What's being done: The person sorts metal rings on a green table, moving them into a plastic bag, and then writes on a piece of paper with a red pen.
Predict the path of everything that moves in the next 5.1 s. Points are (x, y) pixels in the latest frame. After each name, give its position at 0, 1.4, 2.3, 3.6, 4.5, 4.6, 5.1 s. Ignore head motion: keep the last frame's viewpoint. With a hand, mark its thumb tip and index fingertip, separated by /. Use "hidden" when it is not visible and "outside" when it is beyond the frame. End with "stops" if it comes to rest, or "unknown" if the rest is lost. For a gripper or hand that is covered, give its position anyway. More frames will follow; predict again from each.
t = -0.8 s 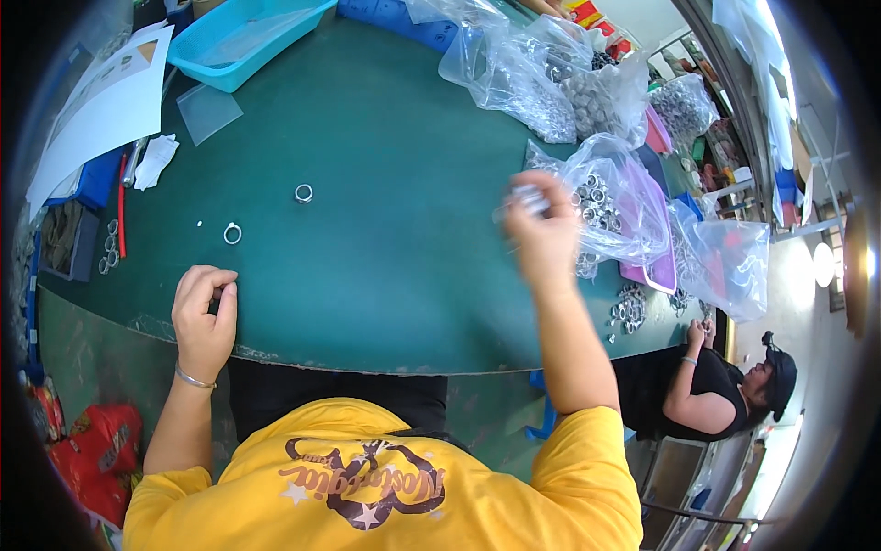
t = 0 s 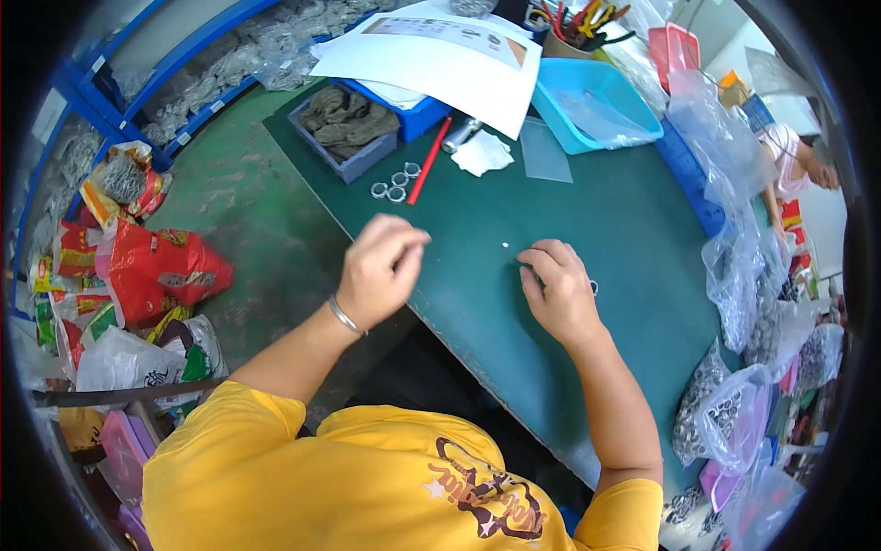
small white paper slip: hidden (579, 358) (557, 380) (574, 376) stops
red pen: (429, 160) (418, 181) (605, 411) (607, 421) (610, 426) (613, 428) (605, 422)
left hand: (415, 244)/(423, 238) (422, 176)/(418, 162) (556, 375)/(560, 370) (497, 416)/(545, 388) stops
right hand: (529, 267)/(526, 256) (609, 377)/(623, 359) (578, 383)/(601, 370) (579, 380)/(586, 395) stops

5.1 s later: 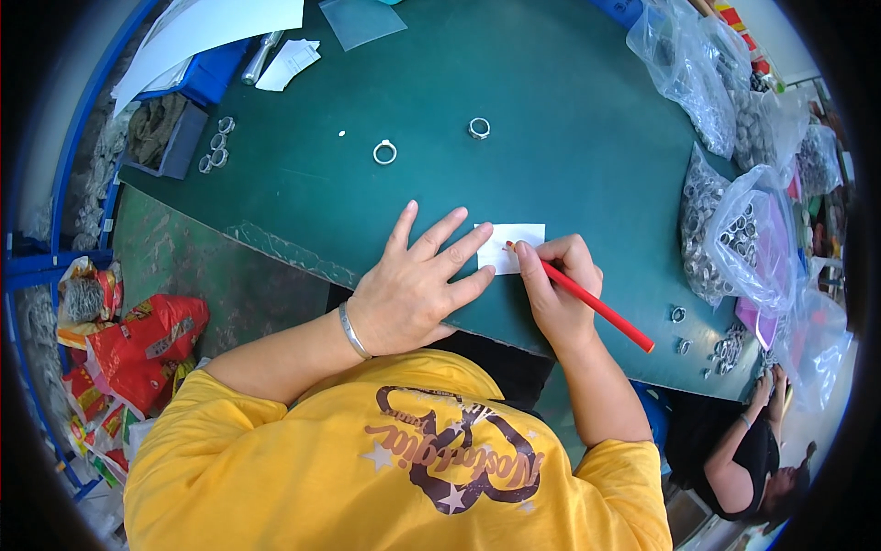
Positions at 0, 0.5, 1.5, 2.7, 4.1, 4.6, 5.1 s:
red pen: (581, 295) (592, 296) (601, 294) (600, 297) (580, 295) (593, 293) (322, 138)
left hand: (455, 327)/(487, 277) (454, 326)/(487, 278) (455, 325)/(486, 279) (455, 325)/(487, 281) (464, 321)/(485, 278) (477, 323)/(484, 270) (325, 149)/(345, 129)
right hand: (517, 245)/(541, 264) (528, 248)/(548, 267) (556, 241)/(551, 239) (536, 253)/(546, 265) (519, 249)/(535, 268) (528, 245)/(542, 243) (487, 151)/(486, 130)

